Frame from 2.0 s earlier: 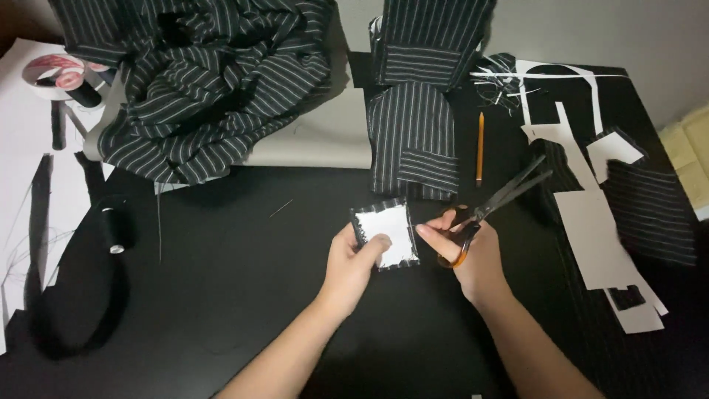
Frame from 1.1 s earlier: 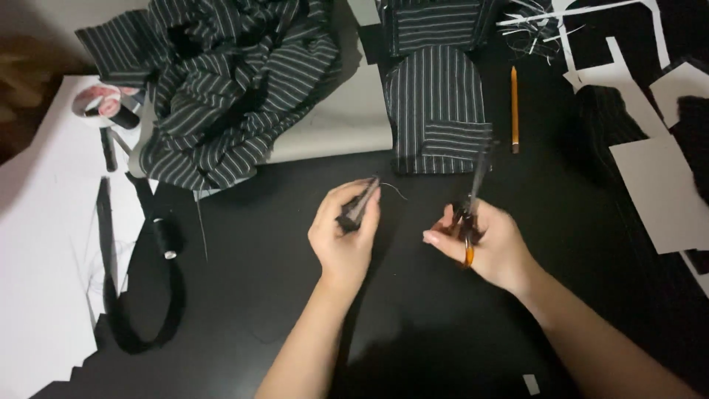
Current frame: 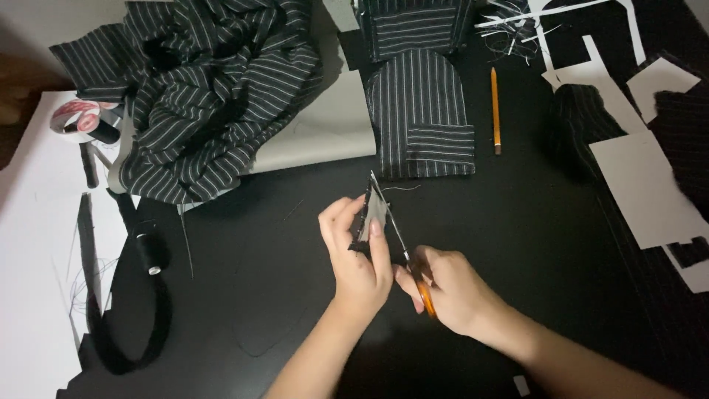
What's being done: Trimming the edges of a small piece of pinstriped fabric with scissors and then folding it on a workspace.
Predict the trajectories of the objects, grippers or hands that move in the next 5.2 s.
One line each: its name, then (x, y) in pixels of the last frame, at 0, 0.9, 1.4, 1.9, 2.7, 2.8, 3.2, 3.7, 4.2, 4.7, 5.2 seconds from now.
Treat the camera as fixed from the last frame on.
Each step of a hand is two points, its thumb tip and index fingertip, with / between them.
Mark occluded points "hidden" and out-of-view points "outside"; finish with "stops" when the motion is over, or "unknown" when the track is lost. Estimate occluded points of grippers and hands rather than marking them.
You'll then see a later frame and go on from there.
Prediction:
small pinstriped fabric square with white backing: (372, 215) (376, 210) (396, 181) (352, 173) (361, 175) (361, 175) (362, 172) (372, 175) (405, 200) (391, 187) (383, 186)
orange-handled scissors: (405, 256) (467, 186) (494, 175) (410, 227) (404, 228) (404, 227) (408, 229) (457, 199) (458, 233) (480, 210) (486, 213)
left hand: (374, 224)/(362, 199) (373, 205)/(364, 193) (376, 203)/(384, 202) (344, 192)/(352, 191) (350, 193)/(361, 192) (349, 193)/(360, 192) (348, 194)/(359, 192) (355, 199)/(363, 195) (387, 211)/(396, 213) (373, 206)/(380, 206) (367, 205)/(374, 205)
right hand: (395, 268)/(421, 291) (424, 220)/(428, 226) (447, 202)/(446, 222) (407, 264)/(443, 254) (408, 259)/(436, 270) (408, 258)/(438, 271) (414, 257)/(449, 273) (426, 225)/(432, 242) (416, 233)/(418, 224) (421, 230)/(422, 219) (424, 226)/(426, 220)

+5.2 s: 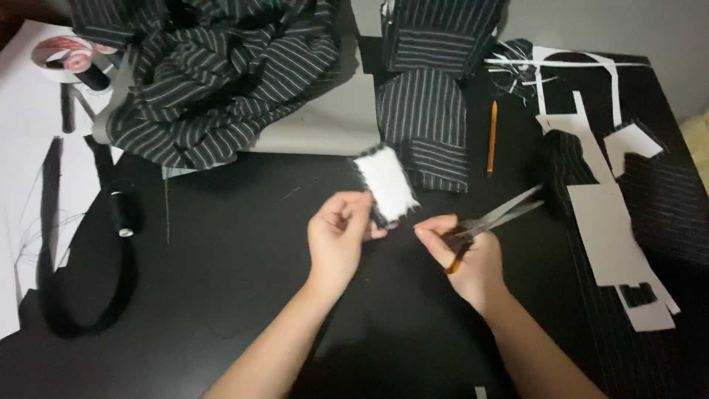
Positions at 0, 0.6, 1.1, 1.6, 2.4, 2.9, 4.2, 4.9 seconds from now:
small pinstriped fabric square with white backing: (384, 185) (383, 178) (398, 210) (403, 236) (357, 201) (363, 216) (374, 229) (402, 292)
orange-handled scissors: (476, 227) (489, 200) (482, 210) (465, 201) (428, 250) (436, 255) (448, 229) (493, 204)
left hand: (366, 200)/(372, 202) (356, 195)/(361, 195) (364, 198)/(366, 183) (378, 217)/(382, 212) (352, 211)/(351, 206) (361, 211)/(353, 210) (371, 219)/(361, 203) (414, 264)/(415, 254)
right hand: (416, 230)/(420, 224) (430, 226)/(428, 226) (425, 238)/(429, 245) (431, 248)/(429, 242) (433, 290)/(465, 280) (449, 298)/(452, 289) (449, 264)/(459, 271) (430, 244)/(449, 239)

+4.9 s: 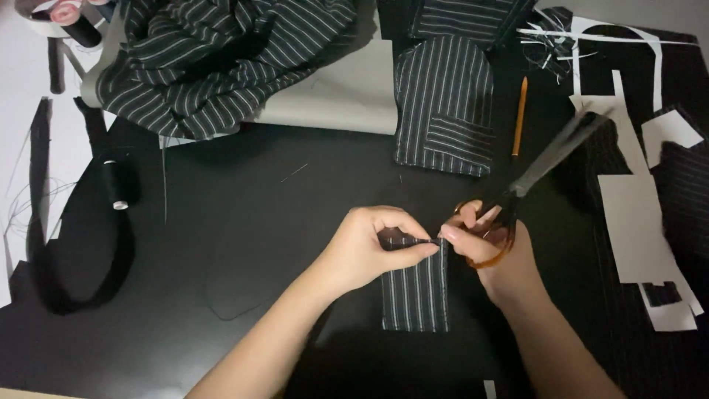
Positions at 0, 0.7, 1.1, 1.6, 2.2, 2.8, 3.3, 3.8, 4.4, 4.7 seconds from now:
small pinstriped fabric square with white backing: (415, 283) (420, 252) (417, 230) (349, 179) (350, 179) (362, 187) (410, 249) (444, 253) (437, 231) (446, 222)
orange-handled scissors: (517, 190) (528, 186) (551, 181) (479, 222) (468, 247) (461, 247) (505, 201) (519, 186) (523, 188) (530, 186)
left hand: (430, 253)/(431, 242) (436, 247)/(432, 227) (414, 229)/(419, 232) (366, 193)/(375, 205) (379, 194)/(381, 212) (379, 204)/(385, 226) (422, 236)/(414, 218) (379, 178)/(410, 202) (399, 197)/(402, 210) (402, 212)/(391, 201)
right hand: (444, 230)/(464, 225) (450, 230)/(464, 223) (472, 211)/(486, 215) (489, 268)/(496, 260) (486, 291)/(496, 286) (485, 285)/(483, 284) (467, 258)/(467, 232) (461, 225)/(474, 231) (461, 217)/(474, 228) (471, 210)/(484, 216)

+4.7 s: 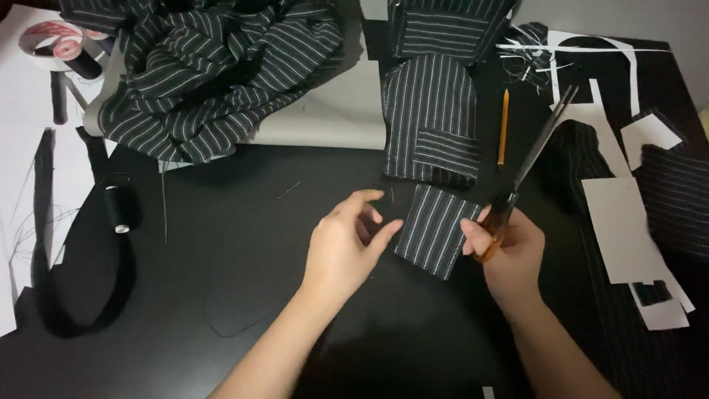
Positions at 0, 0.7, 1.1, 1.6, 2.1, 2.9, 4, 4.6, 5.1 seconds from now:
small pinstriped fabric square with white backing: (436, 231) (412, 249) (407, 251) (369, 225) (369, 234) (366, 227) (387, 210) (327, 193) (342, 198)
orange-handled scissors: (513, 193) (480, 212) (477, 215) (433, 224) (429, 227) (464, 215) (486, 189) (424, 249) (430, 251)
left hand: (392, 223)/(382, 213) (418, 230)/(422, 220) (419, 228)/(424, 224) (376, 200)/(372, 197) (384, 205)/(379, 200) (376, 203)/(373, 196) (418, 236)/(413, 228) (373, 201)/(370, 201) (385, 210)/(381, 207)
right hand: (459, 218)/(472, 224) (432, 246)/(439, 224) (427, 249)/(438, 240) (428, 277)/(456, 269) (441, 272)/(458, 269) (451, 245)/(464, 258) (437, 223)/(440, 231) (423, 292)/(432, 290) (430, 287)/(442, 287)

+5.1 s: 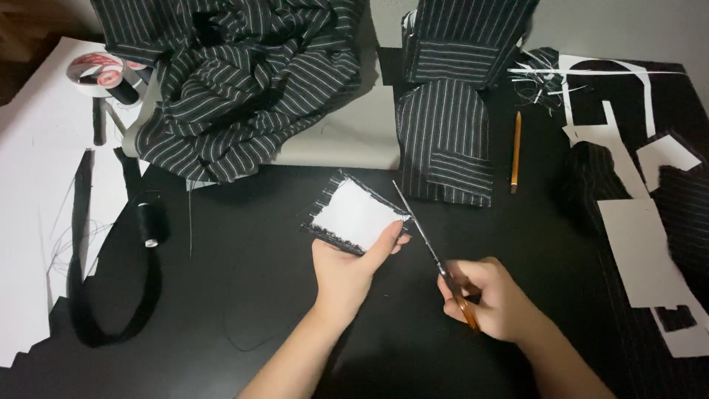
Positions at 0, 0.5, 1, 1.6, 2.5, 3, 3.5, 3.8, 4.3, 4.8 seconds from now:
small pinstriped fabric square with white backing: (357, 216) (351, 211) (370, 259) (399, 271) (392, 240) (406, 249) (401, 245) (414, 258) (419, 262) (411, 254)
orange-handled scissors: (442, 269) (445, 265) (449, 242) (464, 243) (446, 263) (452, 263) (450, 248) (453, 253) (457, 256) (455, 236)
left hand: (398, 228)/(394, 226) (394, 226)/(387, 224) (392, 230)/(394, 233) (398, 243)/(419, 243) (383, 220)/(386, 225) (396, 234)/(401, 238) (393, 228)/(395, 235) (405, 241)/(406, 243) (409, 243)/(412, 248) (399, 236)/(401, 242)
right hand: (442, 306)/(455, 306) (444, 302)/(462, 305) (474, 276)/(459, 304) (442, 299)/(441, 303) (445, 295)/(453, 312) (454, 295)/(456, 317) (464, 297)/(450, 313) (479, 296)/(460, 309) (469, 296)/(463, 311) (467, 282)/(468, 312)

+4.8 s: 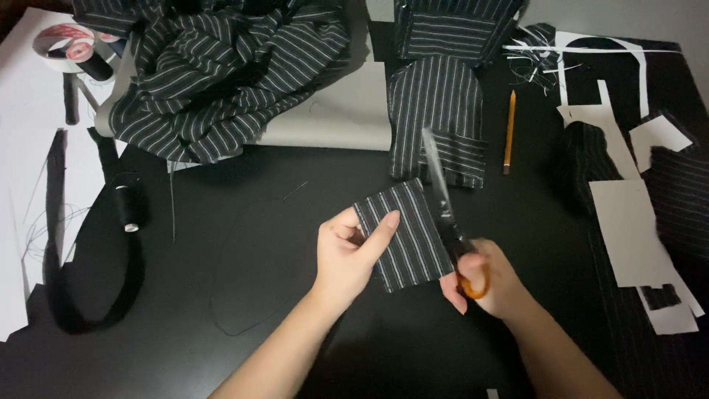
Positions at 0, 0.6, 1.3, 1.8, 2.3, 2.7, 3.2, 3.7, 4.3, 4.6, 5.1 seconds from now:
small pinstriped fabric square with white backing: (403, 235) (387, 220) (392, 220) (386, 215) (439, 186) (453, 179) (403, 164) (411, 193) (360, 281) (376, 310) (377, 296)
orange-handled scissors: (448, 217) (490, 192) (493, 199) (491, 194) (528, 191) (545, 187) (513, 195) (561, 200) (511, 311) (485, 336) (474, 319)
left hand: (392, 217)/(393, 223) (378, 199)/(379, 207) (380, 200)/(382, 212) (371, 197)/(375, 209) (409, 225)/(410, 222) (412, 225)/(415, 226) (385, 206)/(383, 204) (434, 265)/(426, 271) (446, 294)/(405, 280) (470, 315)/(443, 300) (463, 297)/(434, 269)
right hand: (460, 263)/(460, 293) (535, 235)/(476, 273) (441, 242)/(444, 265) (450, 234)/(447, 253) (463, 221)/(471, 231) (481, 215)/(489, 218) (480, 210)/(473, 217) (457, 246)/(456, 245) (482, 372)/(461, 353) outside outside/(435, 398)

